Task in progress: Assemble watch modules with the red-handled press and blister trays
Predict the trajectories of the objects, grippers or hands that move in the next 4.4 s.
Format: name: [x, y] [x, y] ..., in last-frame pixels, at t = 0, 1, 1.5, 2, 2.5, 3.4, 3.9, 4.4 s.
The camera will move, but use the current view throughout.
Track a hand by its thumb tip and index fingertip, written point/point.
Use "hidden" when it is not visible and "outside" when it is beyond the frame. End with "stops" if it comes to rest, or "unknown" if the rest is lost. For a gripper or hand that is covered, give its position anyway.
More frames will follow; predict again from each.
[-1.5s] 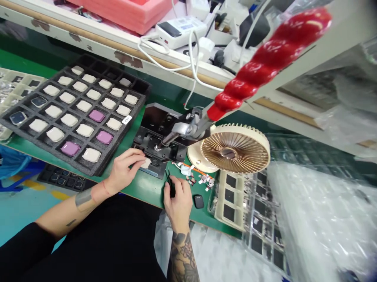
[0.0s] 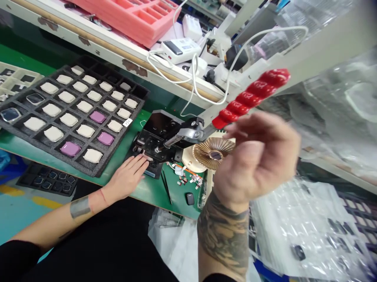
red press handle: [252, 96] [253, 108] [254, 114] [247, 104] stops
black tweezers: [166, 186] [166, 186] [166, 186] [166, 186] [166, 186] [172, 191] [175, 195] [200, 200]
watch module: [146, 157] hidden hidden hidden [133, 94] [125, 84] stops
watch module: [35, 99] [35, 99] [35, 99] [35, 99] [35, 99] [31, 89] [71, 122] [128, 169]
left hand: [143, 174]/[150, 161] [129, 177]/[136, 170] [146, 165]/[153, 160] [146, 175]/[153, 169] [131, 95]/[137, 93] [38, 95]/[48, 96] unknown

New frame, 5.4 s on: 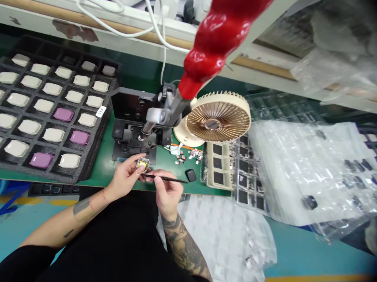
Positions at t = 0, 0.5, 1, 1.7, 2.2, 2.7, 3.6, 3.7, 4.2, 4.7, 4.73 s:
black tweezers: [165, 179] [182, 180] [346, 168] [161, 166] stops
watch module: [142, 164] [144, 164] [156, 174] [151, 168] [152, 169] [159, 174] [153, 173] [154, 172] [152, 175] [148, 175] [149, 175]
left hand: [145, 166]/[146, 154] [144, 163]/[144, 154] [153, 172]/[154, 168] [148, 169]/[148, 164] [149, 171]/[147, 165] [153, 175]/[153, 163] [151, 173]/[151, 168] [153, 175]/[153, 171] [156, 178]/[155, 179] [153, 177]/[151, 180] [153, 177]/[151, 180]
right hand: [156, 176]/[155, 173] [179, 178]/[175, 176] [333, 154]/[332, 147] [192, 177]/[193, 166] [187, 179]/[187, 170] [258, 179]/[253, 173] [241, 155]/[244, 149] [219, 167]/[219, 163] [159, 173]/[154, 173] [151, 181]/[147, 170] [152, 181]/[148, 170]

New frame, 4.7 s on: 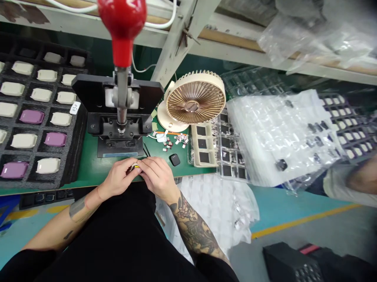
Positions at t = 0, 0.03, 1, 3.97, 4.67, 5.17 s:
cream watch back cover: hidden hidden hidden hidden [238, 188] [160, 168]
left hand: [140, 167]/[139, 171] [140, 167]/[139, 171] [140, 161]/[139, 150] [143, 174]/[135, 153] [145, 170]/[139, 154] [140, 165]/[138, 151]
right hand: [140, 172]/[133, 162] [140, 172]/[134, 162] [173, 163]/[173, 155] [222, 178]/[224, 174] [242, 188]/[237, 183] [164, 175]/[164, 166]

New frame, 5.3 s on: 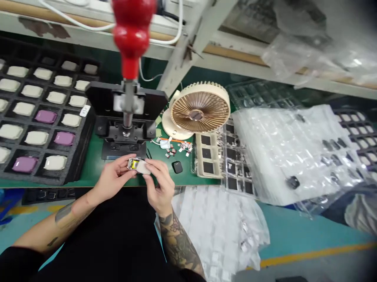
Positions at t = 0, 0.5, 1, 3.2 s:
watch module: [134, 164] [122, 162] [120, 165] [114, 139]
cream watch back cover: [143, 167] [118, 160] [108, 162] hidden
left hand: [137, 171]/[137, 155] [121, 165]/[126, 154] [118, 167]/[124, 163] [117, 156]/[127, 146]
right hand: [147, 174]/[145, 165] [130, 165]/[127, 159] [127, 165]/[123, 164] unknown

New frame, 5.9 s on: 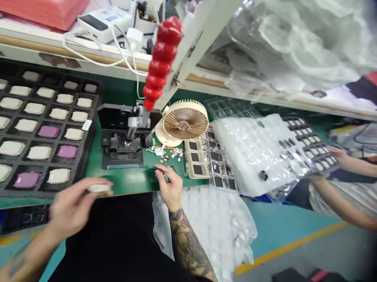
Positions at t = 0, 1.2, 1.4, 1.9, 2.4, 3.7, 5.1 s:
black tweezers: [164, 172] [159, 178] [157, 174] [166, 174] [280, 149] [151, 168] [151, 168]
watch module: [99, 188] [138, 171] [138, 170] [141, 167] [143, 171] [141, 170] [148, 174]
left hand: [110, 185]/[116, 179] [140, 175]/[140, 164] [140, 175]/[139, 163] [137, 171]/[137, 159] [139, 174]/[137, 164] [139, 174]/[137, 169] [144, 174]/[140, 163]
right hand: [158, 171]/[156, 168] [150, 174]/[150, 171] [151, 174]/[150, 174] [158, 173]/[157, 172] [270, 147]/[267, 146] [173, 173]/[173, 168] [253, 169]/[257, 166]

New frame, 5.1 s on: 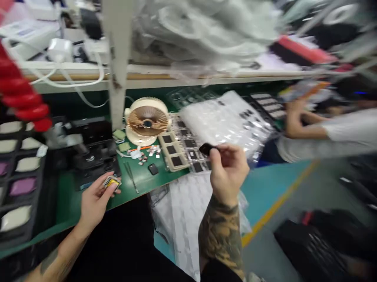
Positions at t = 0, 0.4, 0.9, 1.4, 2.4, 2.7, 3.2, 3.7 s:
watch module: [111, 184] [101, 182] [99, 183] [103, 184] [121, 185] [124, 187] [119, 183] [114, 180]
black watch cover: [207, 149] [111, 178] [101, 182] [108, 186] hidden hidden hidden hidden
left hand: [115, 184]/[112, 172] [104, 185]/[102, 174] [96, 185]/[100, 175] [102, 185]/[104, 176] [128, 189]/[118, 173] [129, 189]/[122, 175] [124, 187]/[115, 173] [117, 182]/[113, 171]
right hand: [209, 148]/[212, 144] [116, 181]/[113, 173] [107, 187]/[103, 177] [107, 189]/[102, 183] [183, 205]/[181, 199] [204, 196]/[202, 190] [207, 170]/[210, 171] unknown

